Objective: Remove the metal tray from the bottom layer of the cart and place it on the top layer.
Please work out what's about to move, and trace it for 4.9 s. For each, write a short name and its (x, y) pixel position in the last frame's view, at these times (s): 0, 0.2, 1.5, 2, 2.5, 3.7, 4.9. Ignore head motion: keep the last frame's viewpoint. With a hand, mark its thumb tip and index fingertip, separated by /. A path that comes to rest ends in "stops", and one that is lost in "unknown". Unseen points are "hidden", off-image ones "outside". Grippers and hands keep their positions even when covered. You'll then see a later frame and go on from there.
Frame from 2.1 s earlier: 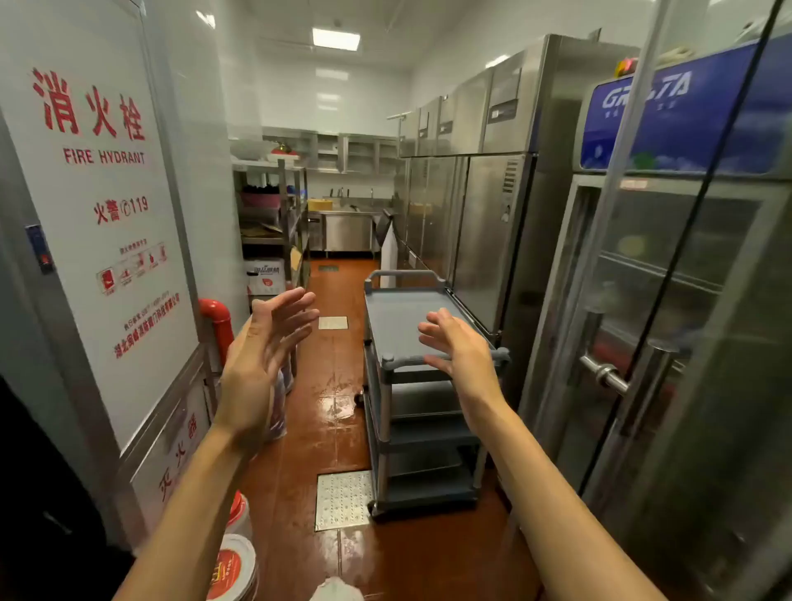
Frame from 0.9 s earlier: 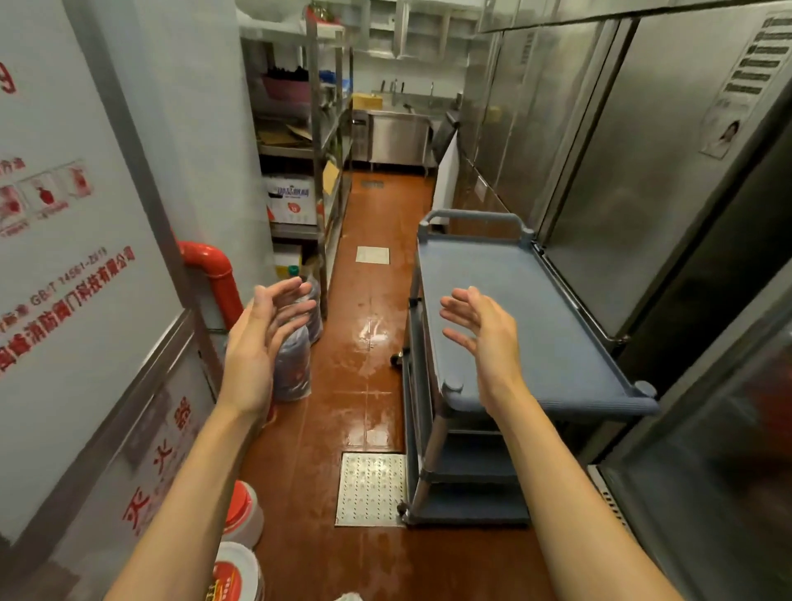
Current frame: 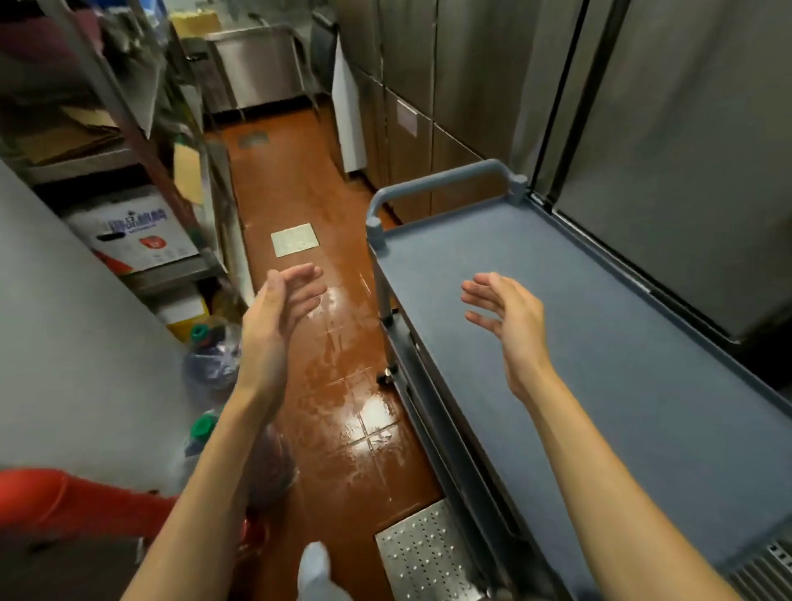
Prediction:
rectangular metal tray: hidden hidden (442, 394) (448, 406) (454, 417) (408, 372) (535, 253)
left hand: (275, 272)/(315, 269) (322, 245)/(351, 254) (394, 366)/(396, 366) unknown
right hand: (491, 278)/(473, 282) (490, 283)/(476, 282) (420, 443)/(430, 442) unknown

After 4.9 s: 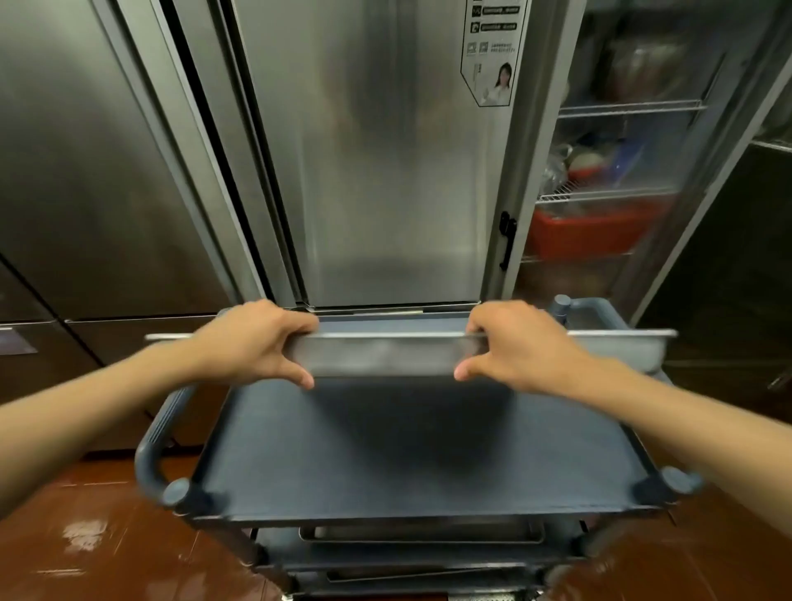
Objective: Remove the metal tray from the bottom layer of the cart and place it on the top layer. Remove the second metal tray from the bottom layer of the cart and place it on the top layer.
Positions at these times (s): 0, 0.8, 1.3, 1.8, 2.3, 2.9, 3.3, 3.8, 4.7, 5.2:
rectangular metal tray: (408, 352) (411, 381) (409, 391) (411, 398) stops
rectangular metal tray: (421, 532) (421, 532) (421, 532) (421, 532) (417, 527) (418, 528) (421, 556) outside (422, 416) (409, 337)
left hand: (319, 389)/(298, 349) (347, 451)/(338, 446) (372, 467)/(354, 455) (383, 596)/(380, 587) (366, 552)/(367, 528) (361, 543)/(354, 537) (349, 593)/(346, 574) outside/(328, 597) (337, 432)/(315, 372) (369, 387)/(335, 360)
right hand: (449, 376)/(476, 346) (465, 465)/(461, 449) (431, 463)/(439, 445) outside/(448, 590) (464, 556)/(457, 529) (473, 545)/(466, 534) (484, 584)/(478, 574) outside/(502, 587) (567, 406)/(569, 363) (473, 371)/(505, 353)

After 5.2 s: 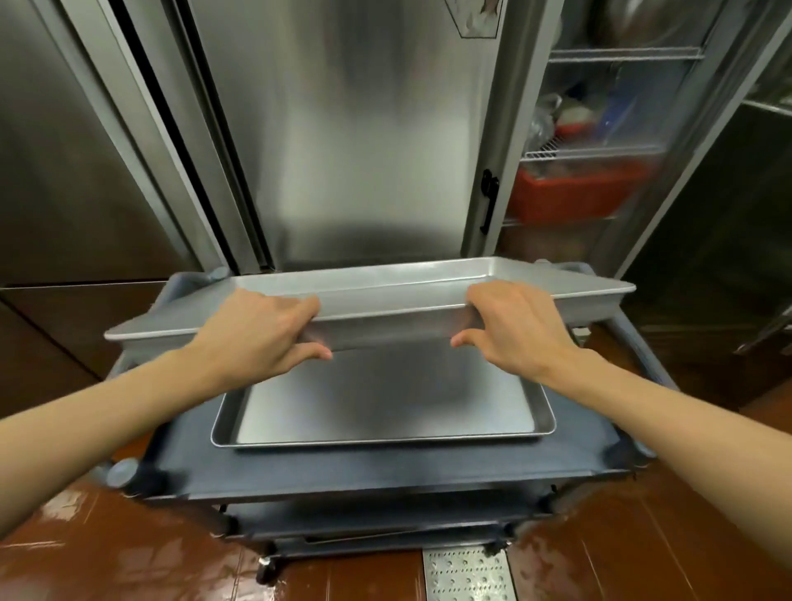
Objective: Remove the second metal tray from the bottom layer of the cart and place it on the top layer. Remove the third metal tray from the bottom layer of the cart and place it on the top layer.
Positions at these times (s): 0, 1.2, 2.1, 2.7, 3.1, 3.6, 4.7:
rectangular metal tray: (377, 304) (379, 357) stops
rectangular metal tray: (390, 535) (390, 535) (390, 535) (390, 535) (392, 526) (394, 525) (390, 553)
left hand: (329, 361)/(289, 331) (339, 442)/(321, 432) (369, 538)/(368, 537) (375, 546)/(374, 541) (372, 543)/(372, 522) (370, 534)/(370, 526) (352, 578)/(355, 552)
right hand: (447, 341)/(483, 321) (427, 435)/(444, 429) (379, 540)/(380, 538) (407, 546)/(407, 538) (421, 540)/(417, 524) (405, 521)/(408, 517) (419, 567)/(418, 555)

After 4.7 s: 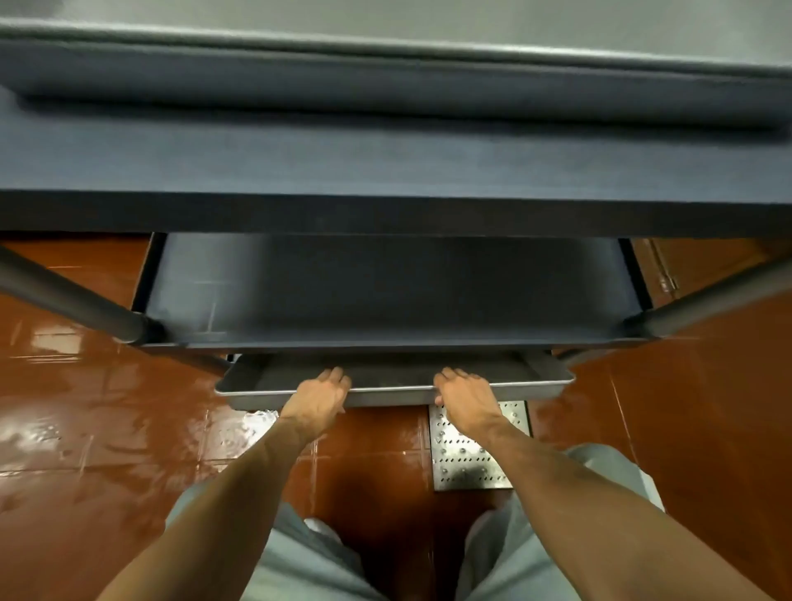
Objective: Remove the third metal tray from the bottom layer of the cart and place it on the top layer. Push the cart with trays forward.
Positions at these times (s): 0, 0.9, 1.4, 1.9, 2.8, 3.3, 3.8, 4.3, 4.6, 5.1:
rectangular metal tray: (396, 378) (399, 425) hidden hidden outside outside outside (378, 21) stops

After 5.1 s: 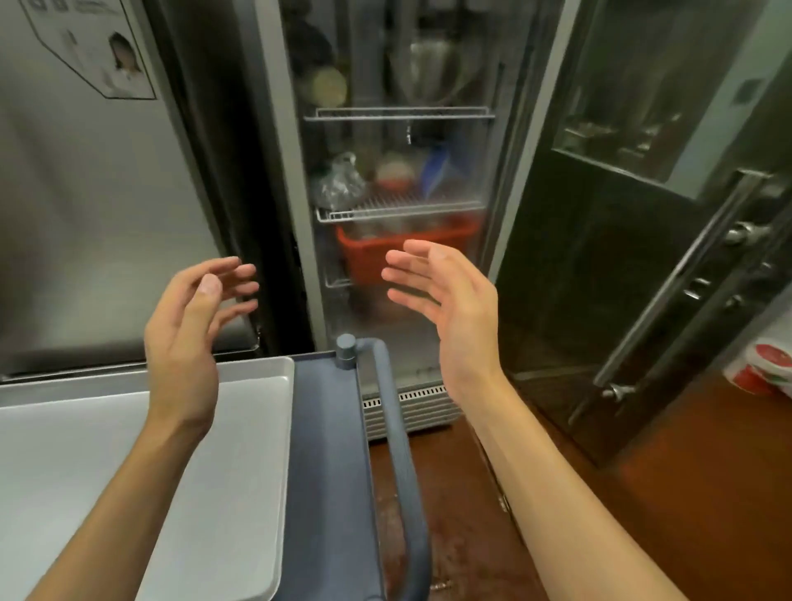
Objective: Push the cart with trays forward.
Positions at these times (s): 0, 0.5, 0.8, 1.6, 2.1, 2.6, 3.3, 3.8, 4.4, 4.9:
left hand: (208, 274)/(238, 260) (235, 250)/(244, 239) (155, 266)/(163, 254) (271, 367)/(258, 366) (373, 452)/(389, 470) (372, 483)/(395, 493) (161, 558)/(188, 585) outside outside outside
right hand: (437, 254)/(408, 249) (379, 190)/(356, 193) (304, 186)/(278, 196) (258, 261)/(246, 278) (367, 393)/(373, 391) (358, 392)/(371, 385) (197, 441)/(221, 432) (14, 460)/(57, 449) outside outside

